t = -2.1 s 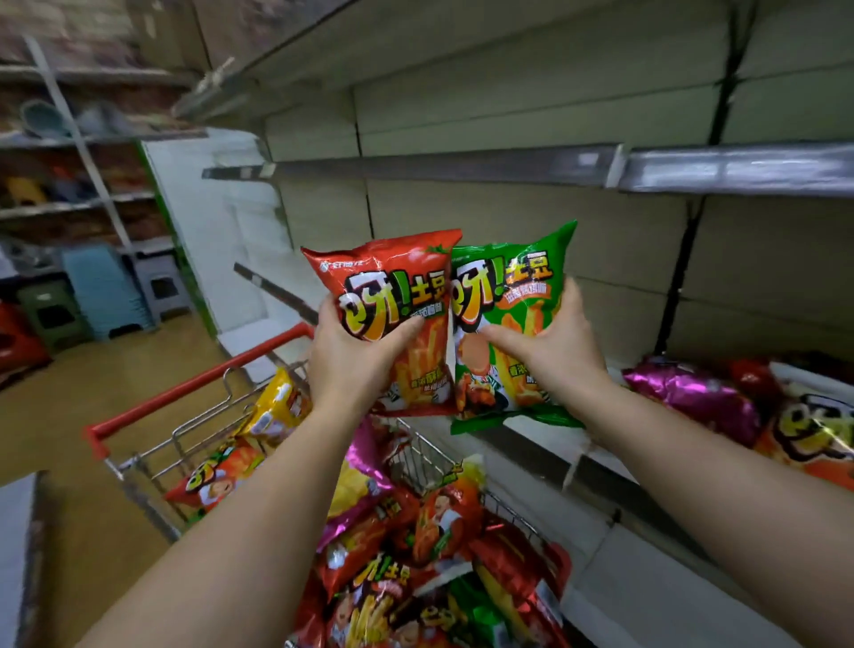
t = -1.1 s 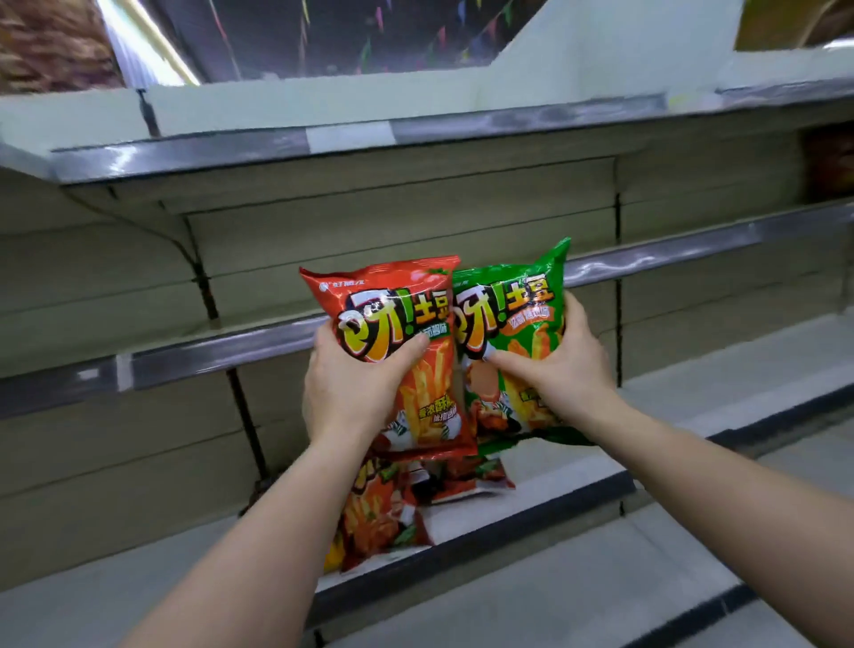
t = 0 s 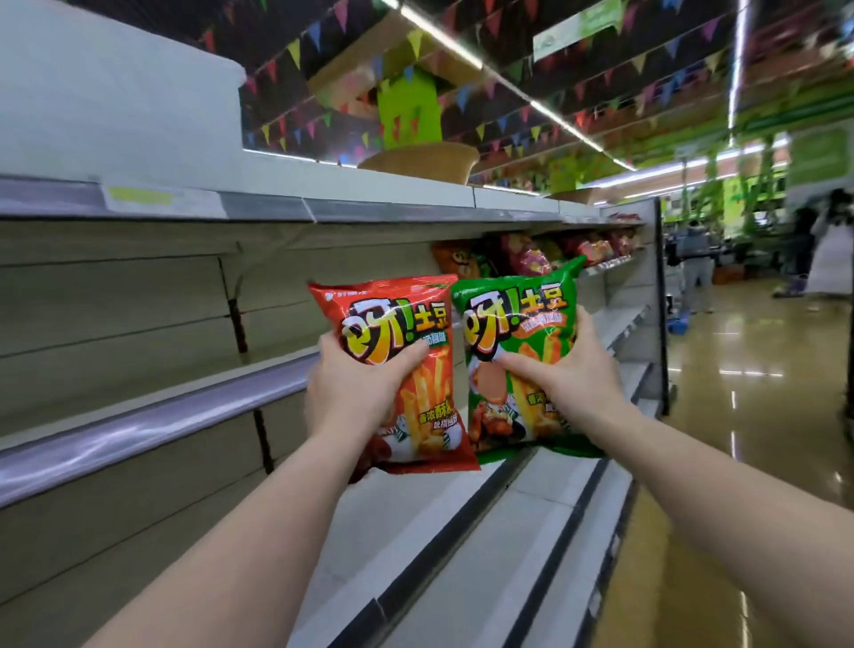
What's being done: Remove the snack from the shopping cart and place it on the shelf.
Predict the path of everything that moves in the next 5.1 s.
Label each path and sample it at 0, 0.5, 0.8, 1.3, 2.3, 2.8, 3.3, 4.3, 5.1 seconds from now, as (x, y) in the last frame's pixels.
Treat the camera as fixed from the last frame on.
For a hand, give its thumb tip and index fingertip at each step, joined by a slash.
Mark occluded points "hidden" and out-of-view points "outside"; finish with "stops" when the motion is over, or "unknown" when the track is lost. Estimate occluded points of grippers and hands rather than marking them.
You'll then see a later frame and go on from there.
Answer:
red potato stick snack bag: (398, 374) (479, 305) (503, 288) (511, 269) (511, 266) (523, 262) (515, 265) (527, 260) (536, 259)
green potato stick snack bag: (520, 363) (558, 285) (585, 269) (573, 254) (506, 263) (510, 262) (513, 258) (518, 250) (518, 250)
left hand: (425, 337)/(363, 331) (498, 273)/(455, 277) (521, 259)/(477, 270) (515, 244)/(493, 266) (488, 256)/(494, 261) (499, 261)/(508, 252) (505, 252)/(488, 267) (525, 240)/(486, 258) (476, 261)/(468, 263)
right hand: (490, 355)/(546, 301) (542, 284)/(590, 254) (559, 267)/(585, 251) (545, 250)/(549, 255) (489, 256)/(476, 255) (492, 257)/(489, 247) (516, 249)/(509, 241) (522, 251)/(516, 237) (502, 261)/(490, 259)

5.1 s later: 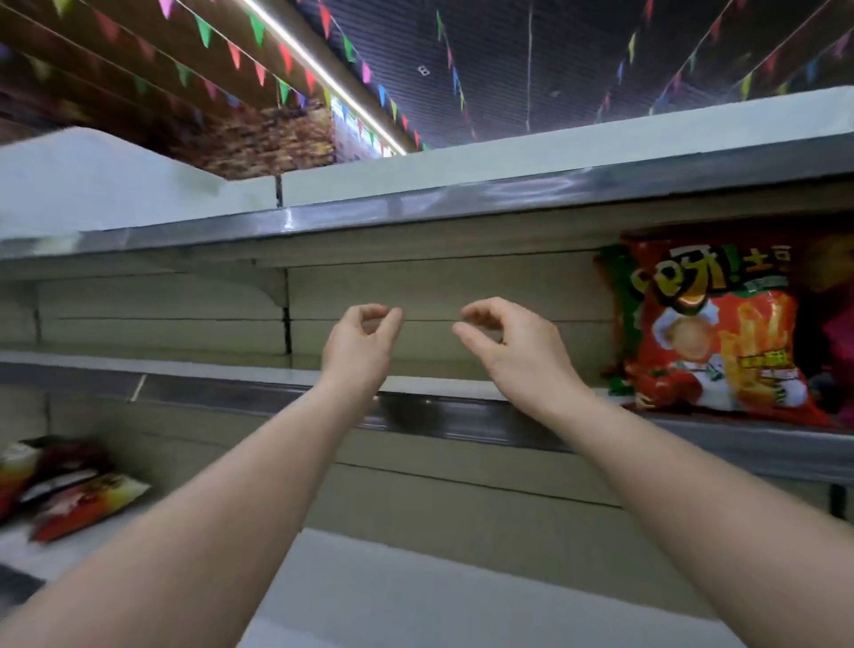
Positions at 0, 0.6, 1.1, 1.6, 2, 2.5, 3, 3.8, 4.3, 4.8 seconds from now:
left hand: (397, 306)/(388, 307) (27, 347)/(29, 344) outside outside outside outside outside outside outside outside
right hand: (453, 316)/(454, 306) (68, 355)/(84, 341) outside outside outside outside outside outside outside outside

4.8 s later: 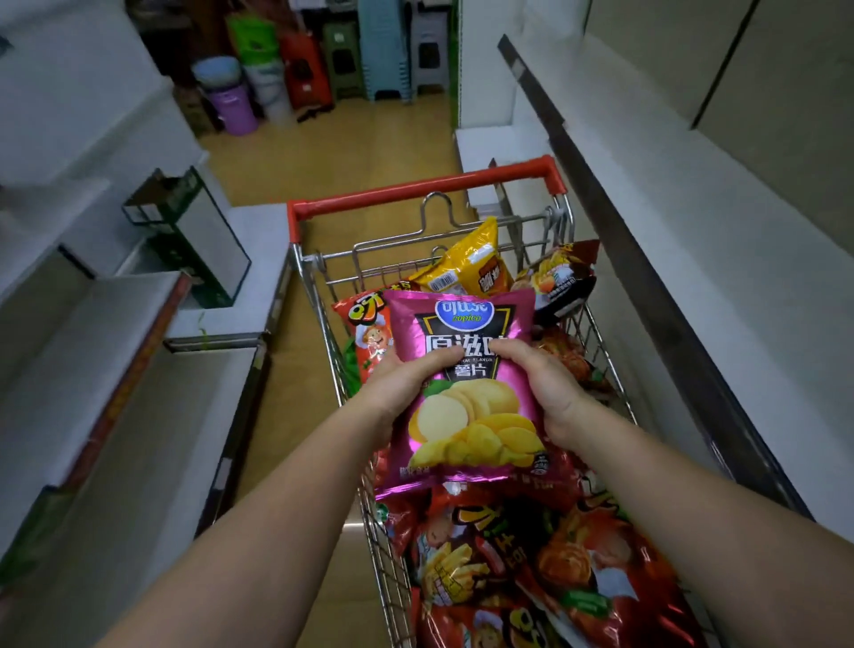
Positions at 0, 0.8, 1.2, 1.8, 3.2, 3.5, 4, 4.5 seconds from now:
pink potato chip bag: (464, 394) (318, 343) (321, 338) (340, 252) hidden hidden hidden hidden
red potato stick snack bag: (368, 327) (407, 332) (413, 339) (493, 230) hidden hidden hidden hidden
left hand: (472, 359)/(449, 344) (308, 306)/(301, 301) (307, 300)/(301, 298) (331, 182)/(312, 178) unknown
right hand: (483, 349)/(474, 345) (385, 315)/(421, 309) (376, 333)/(399, 331) (469, 225)/(520, 204) unknown

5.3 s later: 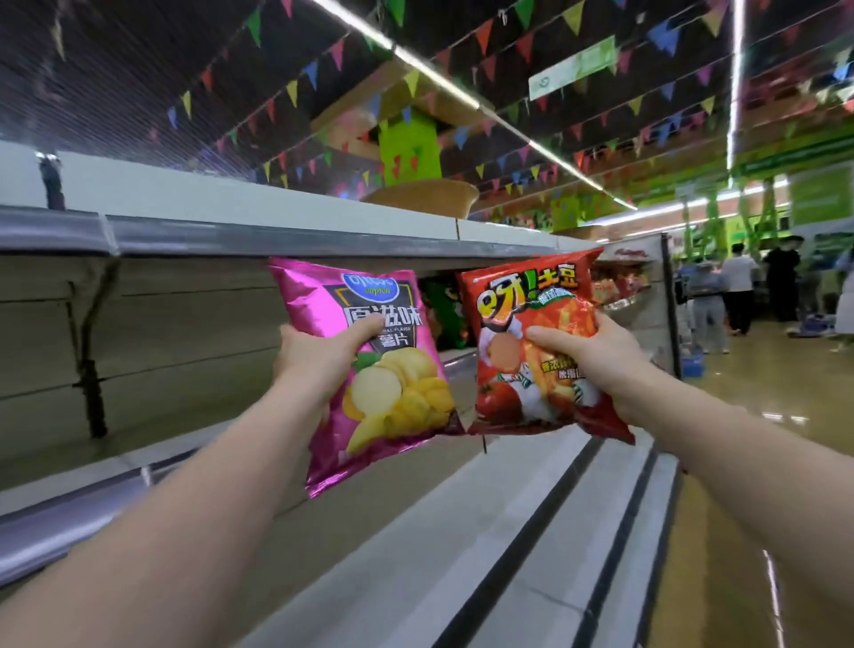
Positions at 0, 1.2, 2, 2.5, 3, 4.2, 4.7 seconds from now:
pink potato chip bag: (374, 371) (419, 321) (416, 333) (428, 324) (427, 323) hidden hidden
red potato stick snack bag: (536, 347) (440, 314) (426, 323) hidden hidden hidden hidden
left hand: (396, 313)/(332, 325) (415, 287)/(417, 305) (412, 305)/(412, 316) (430, 299)/(417, 306) (427, 290)/(388, 304) (53, 417)/(35, 400) unknown
right hand: (521, 329)/(553, 317) (422, 304)/(428, 311) (418, 306)/(411, 312) (448, 310)/(442, 297) (452, 311)/(448, 293) (221, 380)/(173, 374) unknown

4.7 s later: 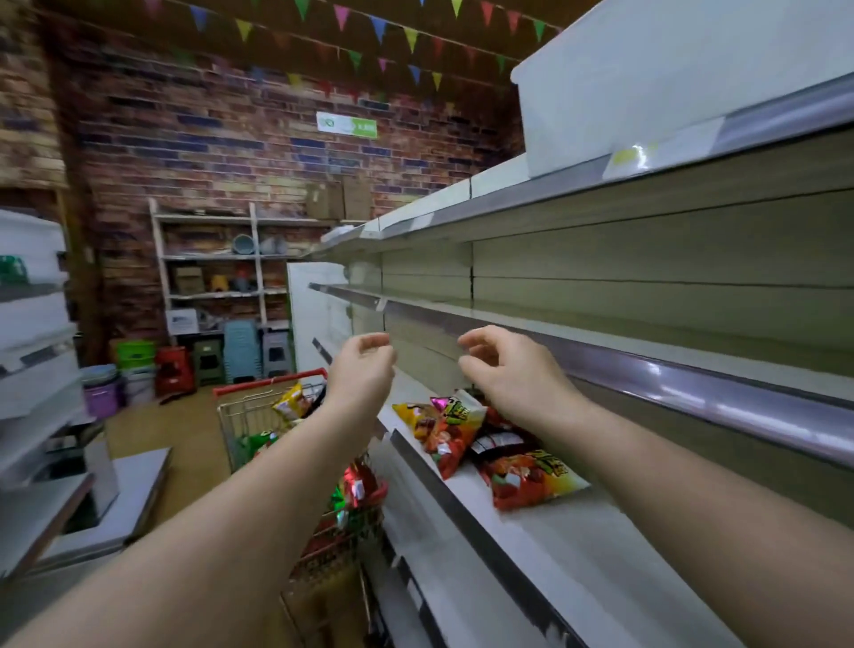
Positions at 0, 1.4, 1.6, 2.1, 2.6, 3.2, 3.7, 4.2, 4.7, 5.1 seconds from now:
red potato stick snack bag: (304, 459) (304, 459) (304, 459) (304, 459) (310, 458) (298, 446) (272, 417) (240, 429) (239, 430) (239, 402)
green potato stick snack bag: (260, 442) (260, 442) (260, 442) (260, 442) (260, 442) (260, 442) (270, 443) (279, 444) (286, 446) (275, 409)
left hand: (388, 345)/(389, 335) (261, 413)/(264, 415) (269, 415)/(272, 417) (293, 424)/(293, 427) (312, 444)/(309, 442) (311, 427)/(298, 436) (274, 405)/(269, 410) (243, 417)/(237, 423) (242, 418)/(239, 425) (240, 391)/(235, 396)
right hand: (459, 351)/(452, 334) (289, 412)/(292, 412) (291, 417)/(297, 417) (303, 445)/(304, 453) (304, 452)/(303, 467) (308, 435)/(300, 445) (287, 408)/(286, 419) (275, 424)/(288, 424) (265, 428)/(288, 441) (261, 401)/(283, 392)

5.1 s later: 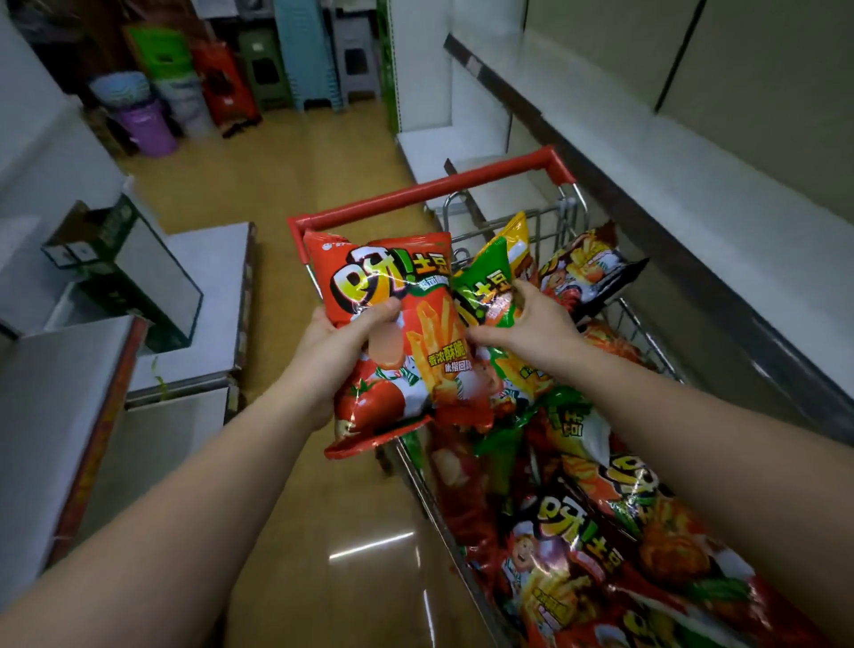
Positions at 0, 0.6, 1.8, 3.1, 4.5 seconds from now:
red potato stick snack bag: (398, 341) (641, 77) hidden hidden hidden
green potato stick snack bag: (500, 341) outside hidden hidden hidden
right hand: (461, 324)/(509, 271) outside unknown

